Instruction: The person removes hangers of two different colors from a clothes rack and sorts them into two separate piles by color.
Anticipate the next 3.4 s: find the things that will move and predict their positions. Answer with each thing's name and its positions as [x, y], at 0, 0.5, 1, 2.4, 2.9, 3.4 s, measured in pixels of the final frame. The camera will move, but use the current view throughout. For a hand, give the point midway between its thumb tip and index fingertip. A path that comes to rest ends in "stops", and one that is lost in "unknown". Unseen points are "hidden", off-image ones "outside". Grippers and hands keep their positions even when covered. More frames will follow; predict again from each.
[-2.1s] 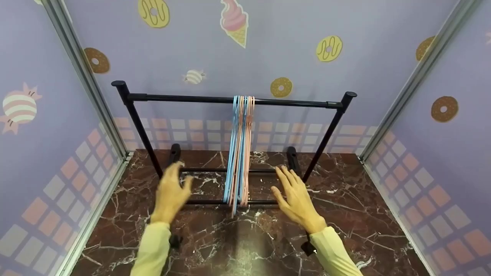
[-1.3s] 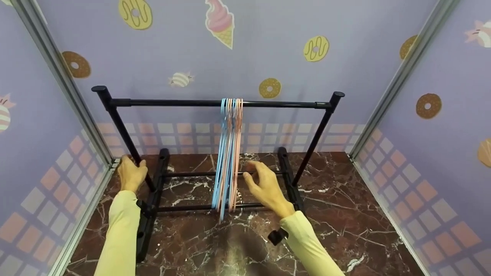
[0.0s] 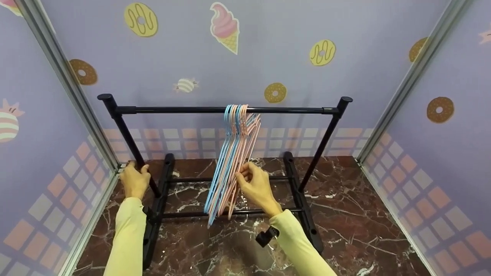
pink hanger: [245, 161] [258, 162] [274, 155] [320, 199] [344, 209] [349, 211]
right hand: [236, 171] [254, 172] [270, 173] [329, 227] [344, 236] [346, 237]

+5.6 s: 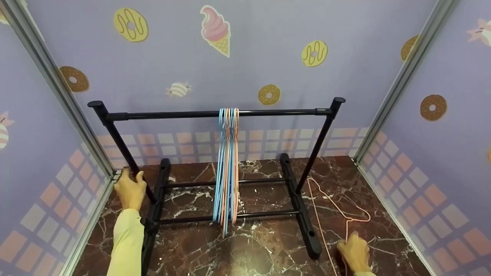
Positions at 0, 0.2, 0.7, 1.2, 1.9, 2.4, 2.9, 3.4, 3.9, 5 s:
pink hanger: [236, 165] [236, 165] [236, 165] [236, 165] [239, 164] [246, 162] [266, 158] [280, 176] [300, 195] [347, 214]

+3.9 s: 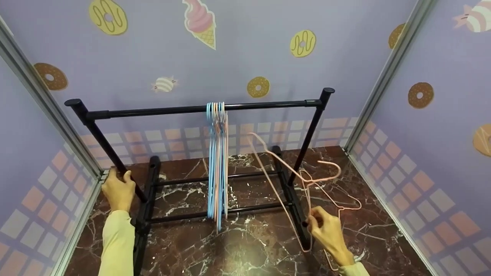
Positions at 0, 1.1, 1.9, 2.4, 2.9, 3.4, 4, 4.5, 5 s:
pink hanger: [292, 188] [338, 204] [323, 206] [322, 208] stops
right hand: [307, 213] [336, 228] [330, 226] unknown

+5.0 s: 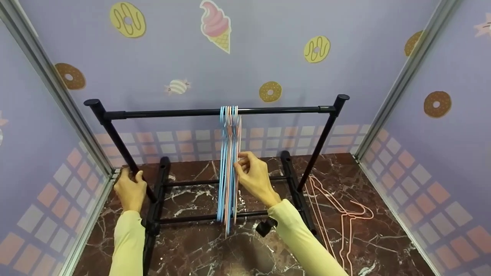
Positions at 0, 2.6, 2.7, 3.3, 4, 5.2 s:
pink hanger: [239, 163] hidden [279, 182] [316, 202] [347, 209] [332, 217]

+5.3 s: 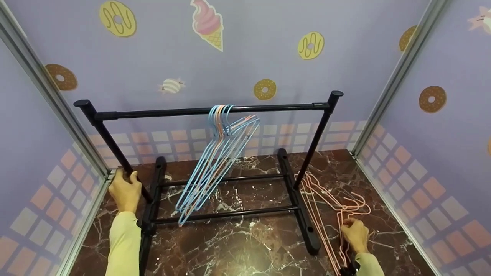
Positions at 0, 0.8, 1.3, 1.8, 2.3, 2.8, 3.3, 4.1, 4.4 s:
blue hanger: [228, 162] [228, 162] [228, 162] [228, 162] [230, 161] [235, 155] [260, 161] [274, 211] [252, 236]
right hand: [340, 221] [308, 188] [251, 169] [221, 157] [218, 158] [225, 157] [260, 171] [291, 214] [277, 229]

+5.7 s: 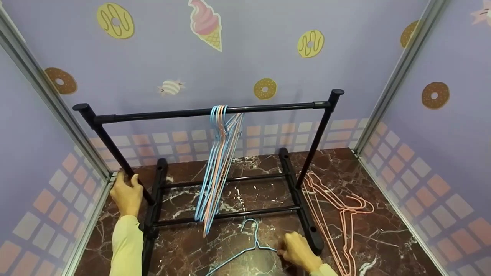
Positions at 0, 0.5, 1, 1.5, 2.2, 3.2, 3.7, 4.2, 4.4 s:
blue hanger: [225, 167] [225, 167] [225, 167] [227, 166] [248, 162] [283, 192] [281, 196] [258, 231] [255, 250]
right hand: [276, 248] [266, 222] [226, 167] [219, 166] [246, 172] [302, 204] [307, 201] [287, 219] [285, 232]

